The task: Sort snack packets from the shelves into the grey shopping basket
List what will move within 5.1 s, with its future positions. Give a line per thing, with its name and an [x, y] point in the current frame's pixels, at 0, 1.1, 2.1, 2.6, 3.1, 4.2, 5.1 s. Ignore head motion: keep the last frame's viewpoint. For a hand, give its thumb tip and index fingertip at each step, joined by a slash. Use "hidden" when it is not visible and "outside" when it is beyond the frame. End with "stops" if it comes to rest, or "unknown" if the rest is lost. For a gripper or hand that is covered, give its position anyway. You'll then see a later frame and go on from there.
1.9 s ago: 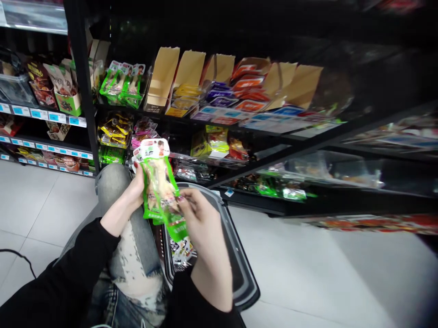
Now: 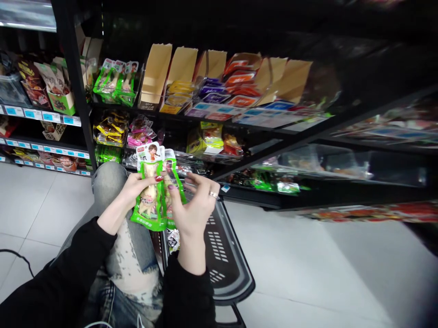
bunch of green snack packets: [150, 187] [152, 188] [148, 190] [147, 188] [142, 183] [147, 183] [144, 180]
green snack packet: [172, 187] [196, 203] [199, 184] [198, 209] [203, 201] hidden hidden
green snack packet: hidden [176, 193] [170, 195] [171, 197] [164, 190] [170, 188] [210, 201]
left hand: [162, 178]/[158, 180] [168, 190]/[166, 177] [164, 184]/[160, 174] [163, 186]/[159, 177] [150, 182]/[142, 173] [159, 184]/[149, 177] [155, 176]/[148, 171]
right hand: [172, 184]/[184, 173] [166, 198]/[165, 193] [192, 182]/[180, 186] [195, 186]/[174, 181] [201, 190]/[185, 178] unknown

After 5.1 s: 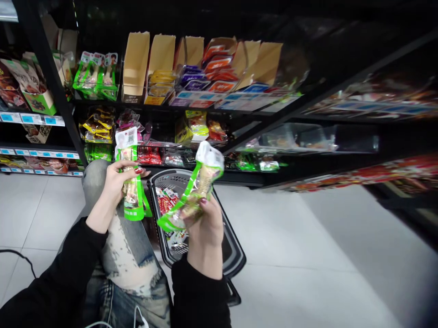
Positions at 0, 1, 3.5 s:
bunch of green snack packets: [131, 176] [143, 177] [149, 180]
left hand: [143, 171]/[135, 166] [152, 170]/[127, 140] [149, 171]/[149, 162]
right hand: [197, 196]/[196, 191] [171, 193]/[169, 196] [170, 191]/[161, 191]

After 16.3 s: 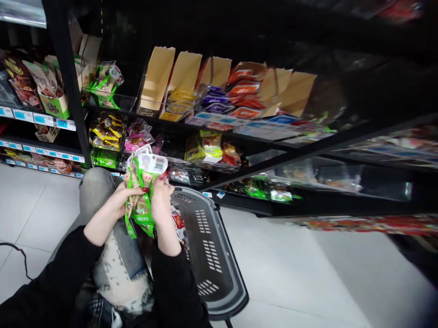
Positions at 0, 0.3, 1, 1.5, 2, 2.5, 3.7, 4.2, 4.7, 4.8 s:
green snack packet: hidden hidden hidden [140, 201] [136, 201] [156, 203] [173, 198] [214, 226] [170, 248] [170, 248]
left hand: [149, 192]/[146, 182] [144, 185]/[142, 188] [129, 169]/[142, 175] [149, 187]/[148, 183] [144, 183]/[141, 178] [141, 177]/[139, 176] [143, 179]/[141, 176] [144, 179]/[141, 177] [147, 180]/[144, 178] [148, 181]/[144, 178]
right hand: [148, 176]/[147, 174] [146, 176]/[149, 180] [135, 196]/[141, 178] [144, 196]/[145, 184] [141, 198]/[152, 194] [163, 200]/[162, 203] [174, 200]/[184, 189] [214, 211]/[214, 197] [174, 218]/[173, 222] [174, 209]/[170, 210]

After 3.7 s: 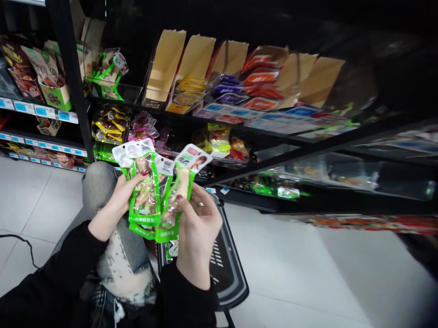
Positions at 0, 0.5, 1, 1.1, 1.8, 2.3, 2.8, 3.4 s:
bunch of green snack packets: [143, 187] [145, 188] [148, 189] [148, 189] [149, 184] [153, 182] [148, 179] [149, 179]
green snack packet: [179, 193] [221, 223] [173, 243] [173, 243] hidden hidden hidden hidden
left hand: [148, 173]/[145, 170] [148, 173]/[145, 172] [152, 175]/[148, 172] [152, 175]/[148, 172] [149, 170]/[150, 172] [151, 178]/[150, 177] [143, 182]/[142, 177] [143, 183]/[139, 169]
right hand: [179, 195]/[190, 184] [220, 206]/[221, 193] [177, 213]/[176, 217] [178, 204]/[173, 205] [149, 188]/[156, 184] [157, 185]/[161, 178] [149, 184]/[153, 177] [159, 189]/[165, 181]

